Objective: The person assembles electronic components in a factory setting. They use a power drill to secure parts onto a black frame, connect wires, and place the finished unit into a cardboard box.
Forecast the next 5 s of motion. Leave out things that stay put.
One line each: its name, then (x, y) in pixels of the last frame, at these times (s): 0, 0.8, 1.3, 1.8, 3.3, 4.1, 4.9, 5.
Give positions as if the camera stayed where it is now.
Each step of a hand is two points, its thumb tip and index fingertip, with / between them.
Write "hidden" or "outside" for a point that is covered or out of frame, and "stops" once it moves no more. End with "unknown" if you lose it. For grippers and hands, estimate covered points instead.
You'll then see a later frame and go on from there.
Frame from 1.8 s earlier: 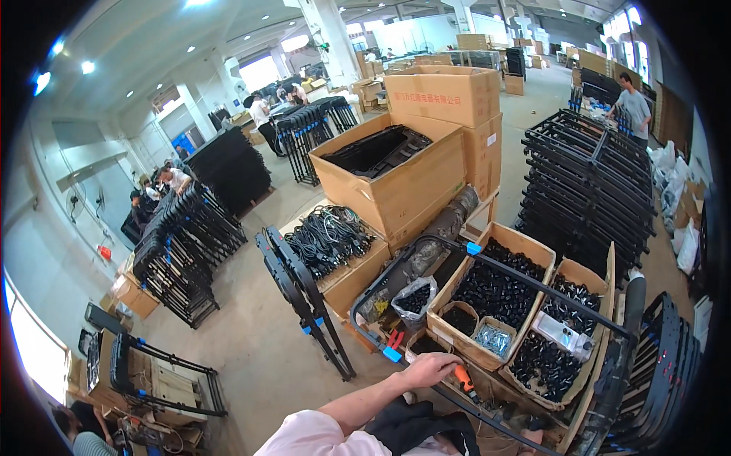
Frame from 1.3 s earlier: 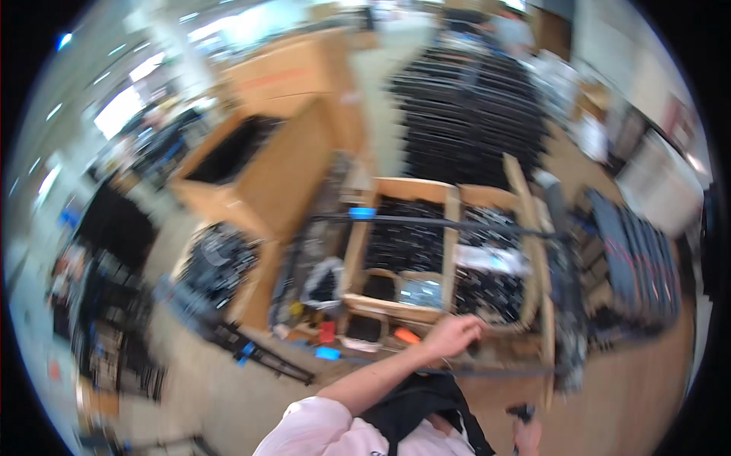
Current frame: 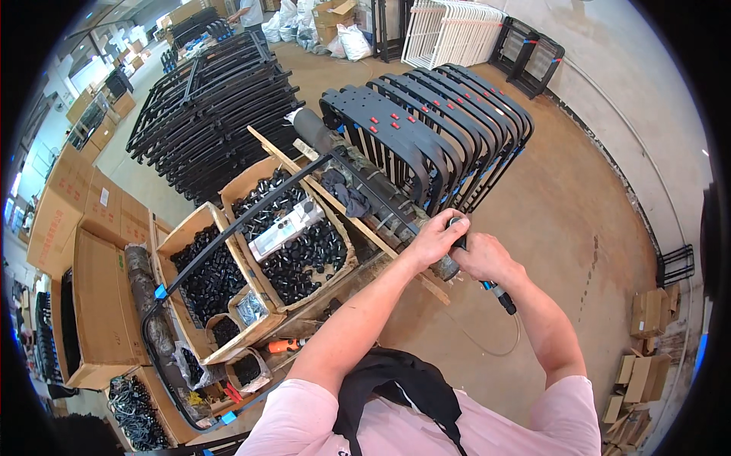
black pneumatic drill: (459, 237) (455, 240) (461, 236) (387, 164) (329, 125) (223, 186) (213, 202) (215, 200)
left hand: (466, 221)/(467, 222) (461, 224)/(460, 225) (470, 222)/(468, 229) (386, 142)/(394, 151) (325, 107)/(332, 115) (216, 171)/(226, 173) (203, 189)/(212, 188) (205, 188)/(214, 189)
right hand: (453, 254)/(469, 257) (453, 261)/(459, 266) (453, 259)/(457, 257) (381, 182)/(398, 192) (331, 139)/(335, 142) (227, 198)/(243, 199) (213, 215)/(229, 212) (214, 214)/(230, 211)

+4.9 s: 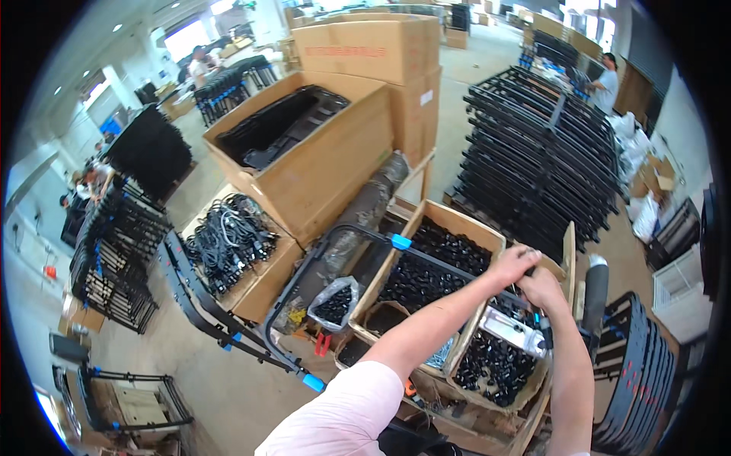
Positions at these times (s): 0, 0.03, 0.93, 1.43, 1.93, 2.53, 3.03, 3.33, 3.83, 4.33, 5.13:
black pneumatic drill: (529, 271) (531, 272) (531, 267) (540, 267) (508, 382) outside outside outside (439, 452) (443, 450) (415, 376)
left hand: (537, 255)/(537, 258) (539, 256)/(537, 261) (542, 257)/(538, 260) (551, 256)/(547, 260) (528, 369)/(525, 362) (465, 452)/(465, 451) (460, 454)/(461, 451) (457, 454)/(461, 449) (453, 449)/(456, 446) (456, 451)/(461, 444) (420, 342)/(425, 352)
right hand: (519, 281)/(527, 294) (520, 281)/(527, 293) (527, 285)/(522, 282) (533, 287)/(530, 284) (489, 390)/(504, 388) outside outside outside outside outside (407, 401)/(431, 374)

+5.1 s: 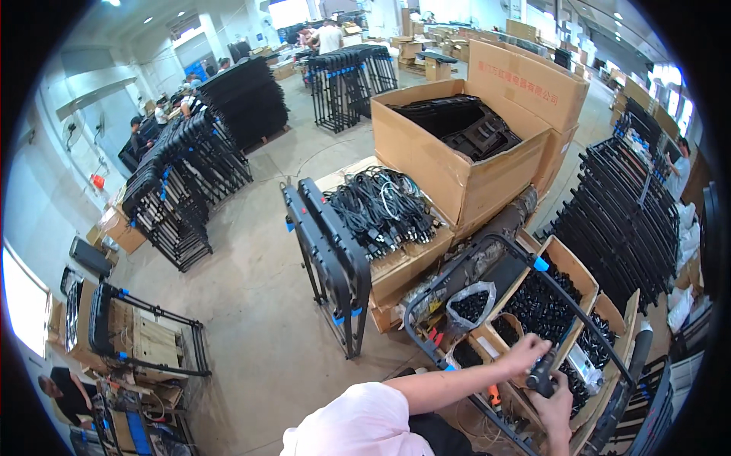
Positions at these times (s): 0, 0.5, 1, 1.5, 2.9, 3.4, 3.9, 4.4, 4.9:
black pneumatic drill: (541, 376) (507, 320) (503, 310) (507, 310) (509, 306) (503, 309) (511, 315) stops
left hand: (553, 348)/(547, 359) (518, 301)/(501, 308) (513, 291)/(497, 297) (516, 292)/(498, 296) (519, 288)/(502, 289) (515, 290)/(497, 293) (520, 303)/(504, 297) (522, 301)/(506, 293) (525, 300)/(509, 291)
right hand: (536, 396)/(556, 375) (502, 332)/(522, 310) (498, 322)/(516, 303) (496, 319)/(518, 300) (501, 315)/(513, 302) (498, 318)/(510, 305) (503, 328)/(521, 314) (505, 328)/(523, 312) (507, 325)/(528, 308)

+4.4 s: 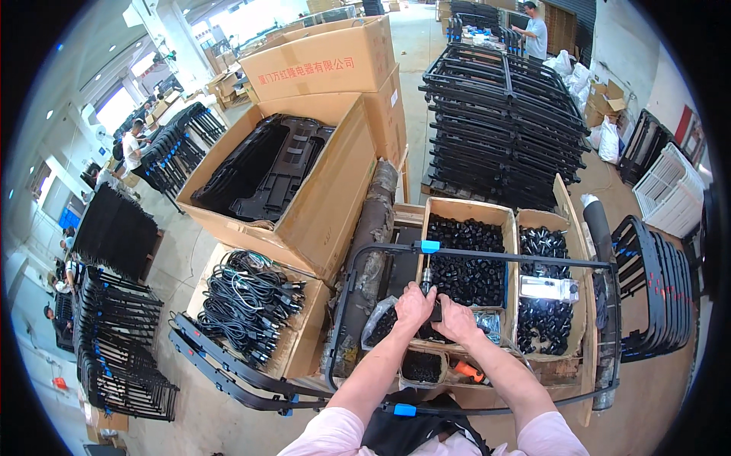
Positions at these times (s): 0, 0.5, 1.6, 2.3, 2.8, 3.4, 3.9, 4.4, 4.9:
black pneumatic drill: (434, 307) (436, 304) (438, 309) (422, 373) (396, 449) (391, 446) stops
left hand: (435, 289)/(414, 290) (438, 285)/(416, 285) (440, 289)/(419, 287) (426, 354)/(417, 355) (395, 438)/(392, 438) (389, 430)/(386, 432) (392, 426)/(386, 427) (393, 421)/(388, 422) (391, 426)/(387, 427)
right hand: (435, 325)/(443, 298) (436, 320)/(446, 290) (437, 325)/(440, 303) (429, 396)/(431, 369) outside/(406, 443) outside/(400, 437) outside/(404, 432) (393, 455)/(398, 437) outside/(396, 442)

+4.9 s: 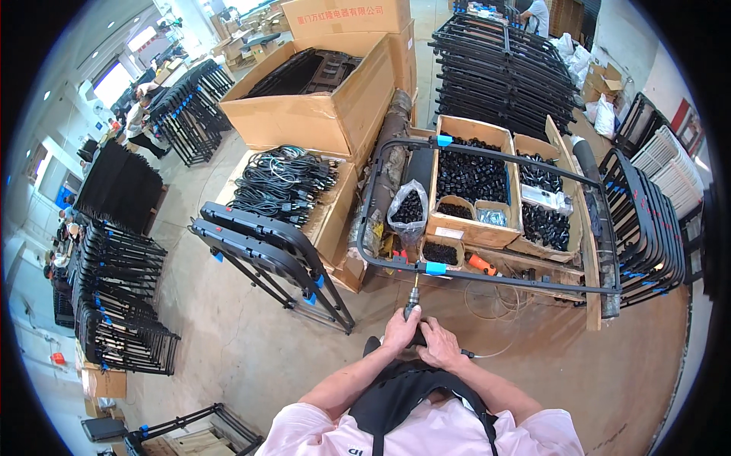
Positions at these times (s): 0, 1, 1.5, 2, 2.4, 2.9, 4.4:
black pneumatic drill: (416, 331) (427, 336) (430, 332) (433, 325) (432, 329) (432, 336) (545, 293)
left hand: (417, 307)/(410, 317) (429, 314)/(422, 324) (432, 309)/(425, 318) (435, 303)/(425, 312) (435, 305)/(425, 314) (436, 315)/(426, 322) (512, 247)/(509, 245)
right hand: (419, 349)/(423, 326) (429, 354)/(439, 324) (433, 349)/(443, 318) (437, 344)/(444, 315) (435, 346)/(440, 328) (435, 353)/(440, 331) (550, 307)/(559, 295)

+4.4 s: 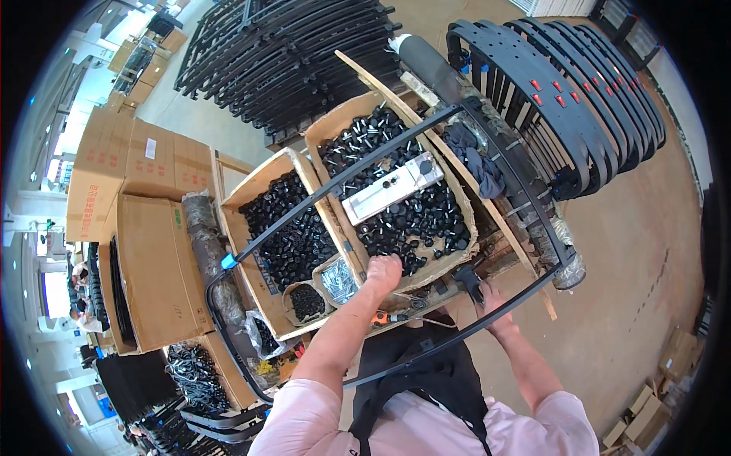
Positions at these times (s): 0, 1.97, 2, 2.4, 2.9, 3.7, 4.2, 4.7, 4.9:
black threaded foot knob: hidden (521, 293) (522, 293) (537, 282) (563, 281) stops
left hand: (393, 267)/(390, 264) (448, 104)/(449, 96) (448, 105)/(451, 97) (451, 106)/(453, 96) stops
right hand: (478, 307)/(485, 283) (519, 302)/(521, 287) (521, 302)/(523, 287) (535, 292)/(542, 276) (560, 291)/(565, 276) (559, 280)/(566, 271) (559, 274)/(566, 268) (559, 281)/(571, 283) (559, 274)/(572, 276)

